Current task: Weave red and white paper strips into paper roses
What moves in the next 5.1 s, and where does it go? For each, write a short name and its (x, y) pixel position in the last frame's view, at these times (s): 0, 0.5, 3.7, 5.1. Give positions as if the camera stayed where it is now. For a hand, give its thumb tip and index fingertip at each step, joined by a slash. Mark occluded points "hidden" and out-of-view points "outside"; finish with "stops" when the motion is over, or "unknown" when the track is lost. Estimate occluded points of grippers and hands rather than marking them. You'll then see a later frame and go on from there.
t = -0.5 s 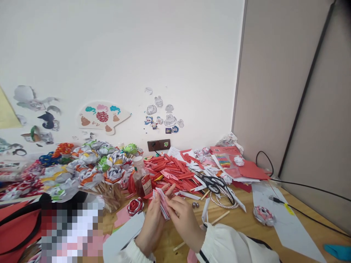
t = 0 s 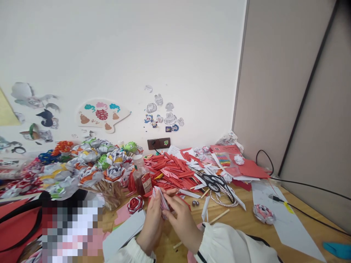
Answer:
left hand: (161, 190)/(167, 189) (169, 194)/(171, 198) (167, 190)/(169, 200) (174, 195)/(170, 203)
right hand: (166, 211)/(160, 194) (162, 214)/(154, 213) (192, 191)/(189, 192) (174, 200)/(172, 205)

